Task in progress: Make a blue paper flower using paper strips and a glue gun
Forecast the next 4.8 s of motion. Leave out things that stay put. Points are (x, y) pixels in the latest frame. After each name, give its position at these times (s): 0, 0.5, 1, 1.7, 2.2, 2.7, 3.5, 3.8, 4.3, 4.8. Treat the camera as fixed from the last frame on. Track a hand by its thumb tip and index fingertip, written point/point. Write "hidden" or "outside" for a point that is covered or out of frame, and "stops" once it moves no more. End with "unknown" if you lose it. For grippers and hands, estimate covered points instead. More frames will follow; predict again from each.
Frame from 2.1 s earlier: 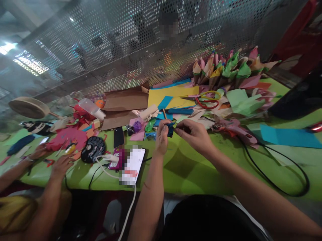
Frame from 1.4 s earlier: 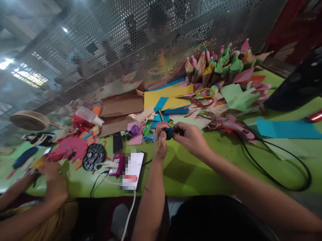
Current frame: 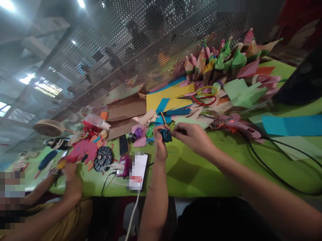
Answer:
blue paper flower: (167, 135) (168, 135) (166, 136) (172, 140) (172, 143) (173, 146) (174, 145) (175, 145) (176, 141) (175, 138)
right hand: (171, 134)/(175, 139) (173, 137)/(170, 140) (170, 134)/(176, 136) (177, 136)/(177, 138) (181, 135)/(177, 140) (178, 138)/(177, 141) (183, 138)/(175, 141) (178, 138)/(172, 140) (180, 138)/(178, 139) (179, 134)/(179, 135)

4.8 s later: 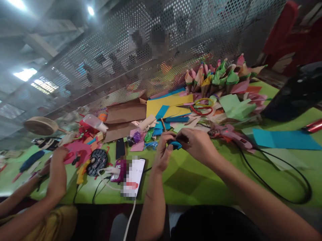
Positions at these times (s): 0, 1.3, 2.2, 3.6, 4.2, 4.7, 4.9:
blue paper flower: (175, 144) (176, 138) (172, 138) (169, 138) (172, 140) (176, 144) (177, 147)
left hand: (172, 146)/(176, 142) (179, 143)/(178, 136) (165, 137)/(171, 137) (162, 137)/(169, 136) (172, 142)/(173, 137) (178, 151)/(174, 141) (178, 155)/(174, 143)

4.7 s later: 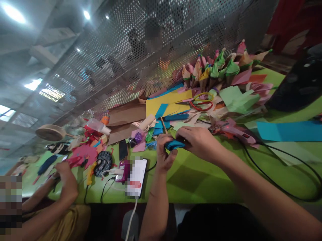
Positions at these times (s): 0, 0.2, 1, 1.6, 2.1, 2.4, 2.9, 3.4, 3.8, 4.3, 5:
blue paper flower: (175, 144) (175, 147) (177, 146) (177, 134) (177, 139) (178, 144) (179, 146) (171, 143) (175, 144) (176, 145) (172, 144)
left hand: (175, 151)/(172, 140) (175, 155)/(172, 143) (163, 148)/(169, 139) (175, 140)/(174, 132) (165, 138)/(173, 130) (171, 141)/(177, 138) (171, 142)/(175, 138) (167, 139)/(171, 138) (169, 139)/(175, 139) (172, 146)/(177, 139) (170, 148)/(173, 139)
right hand: (181, 141)/(179, 142) (183, 143)/(180, 143) (184, 144)/(179, 142) (180, 136)/(183, 137) (182, 138)/(181, 138) (183, 140)/(179, 140) (174, 139)/(177, 140) (176, 138)/(170, 139) (181, 142)/(170, 143) (182, 140)/(173, 143) (179, 144)/(181, 146)

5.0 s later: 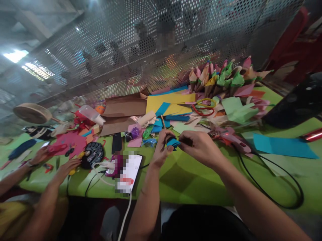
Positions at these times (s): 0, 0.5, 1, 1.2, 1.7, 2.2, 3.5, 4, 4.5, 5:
blue paper flower: (173, 143) (176, 144) (169, 138) (165, 137) (169, 138) (168, 138) (177, 146) (171, 142) (170, 142) (174, 141)
left hand: (172, 146)/(174, 138) (176, 149)/(176, 139) (162, 136)/(171, 137) (159, 133)/(168, 135) (163, 136)/(171, 136) (160, 138)/(170, 135) (180, 155)/(173, 137) (169, 149)/(170, 135) (170, 149)/(167, 134) (172, 147)/(171, 135)
right hand: (180, 144)/(182, 146) (181, 143)/(181, 143) (178, 137)/(178, 140) (175, 140)/(172, 143) (174, 140)/(170, 143) (175, 139)/(172, 142) (182, 146)/(179, 143) (175, 138)/(175, 139) (173, 141)/(178, 146) (178, 141)/(179, 144)

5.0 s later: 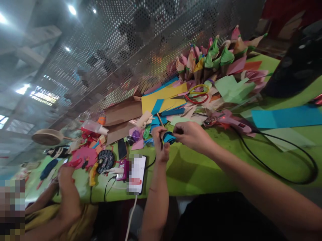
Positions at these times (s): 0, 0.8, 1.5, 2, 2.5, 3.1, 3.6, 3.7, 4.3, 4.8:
blue paper flower: (169, 137) (168, 137) (167, 132) (170, 134) (173, 137) (174, 138) (176, 138) (175, 139) (177, 142) (177, 132)
left hand: (166, 145)/(166, 132) (163, 140)/(167, 132) (159, 129)/(168, 130) (169, 136)/(168, 132) (173, 142)/(170, 133) (173, 143)/(172, 134) (171, 141)/(172, 132) (170, 140)/(172, 132) (175, 138)/(176, 135) (177, 142)/(177, 126)
right hand: (174, 136)/(175, 139) (174, 134)/(174, 135) (170, 129)/(175, 133) (174, 135)/(176, 136) (180, 136)/(176, 135) stops

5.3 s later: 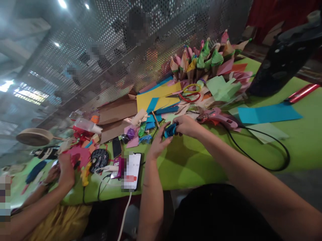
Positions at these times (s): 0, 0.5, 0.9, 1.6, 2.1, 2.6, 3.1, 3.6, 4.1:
blue paper flower: (170, 130) (156, 132) (155, 134) (161, 136) (160, 134) (162, 136) (157, 133) (160, 133) (161, 132)
pink glue gun: (219, 116) (219, 116) (219, 116) (219, 116) (219, 116) (216, 110) (212, 106) (201, 114) (189, 123)
left hand: (173, 137)/(171, 124) (163, 136)/(160, 127) (163, 137)/(159, 129) (165, 141)/(161, 128) (164, 139)/(159, 128) (165, 141)/(159, 129) (161, 138)/(159, 128) (164, 140)/(161, 128) (165, 140)/(163, 127)
right hand: (176, 132)/(173, 131) (162, 135)/(162, 135) (164, 138)/(160, 138) (165, 143)/(155, 133) (219, 114)/(219, 114) (215, 117)/(220, 111) (206, 117)/(207, 110) (193, 126)/(195, 126) (181, 133)/(184, 132)

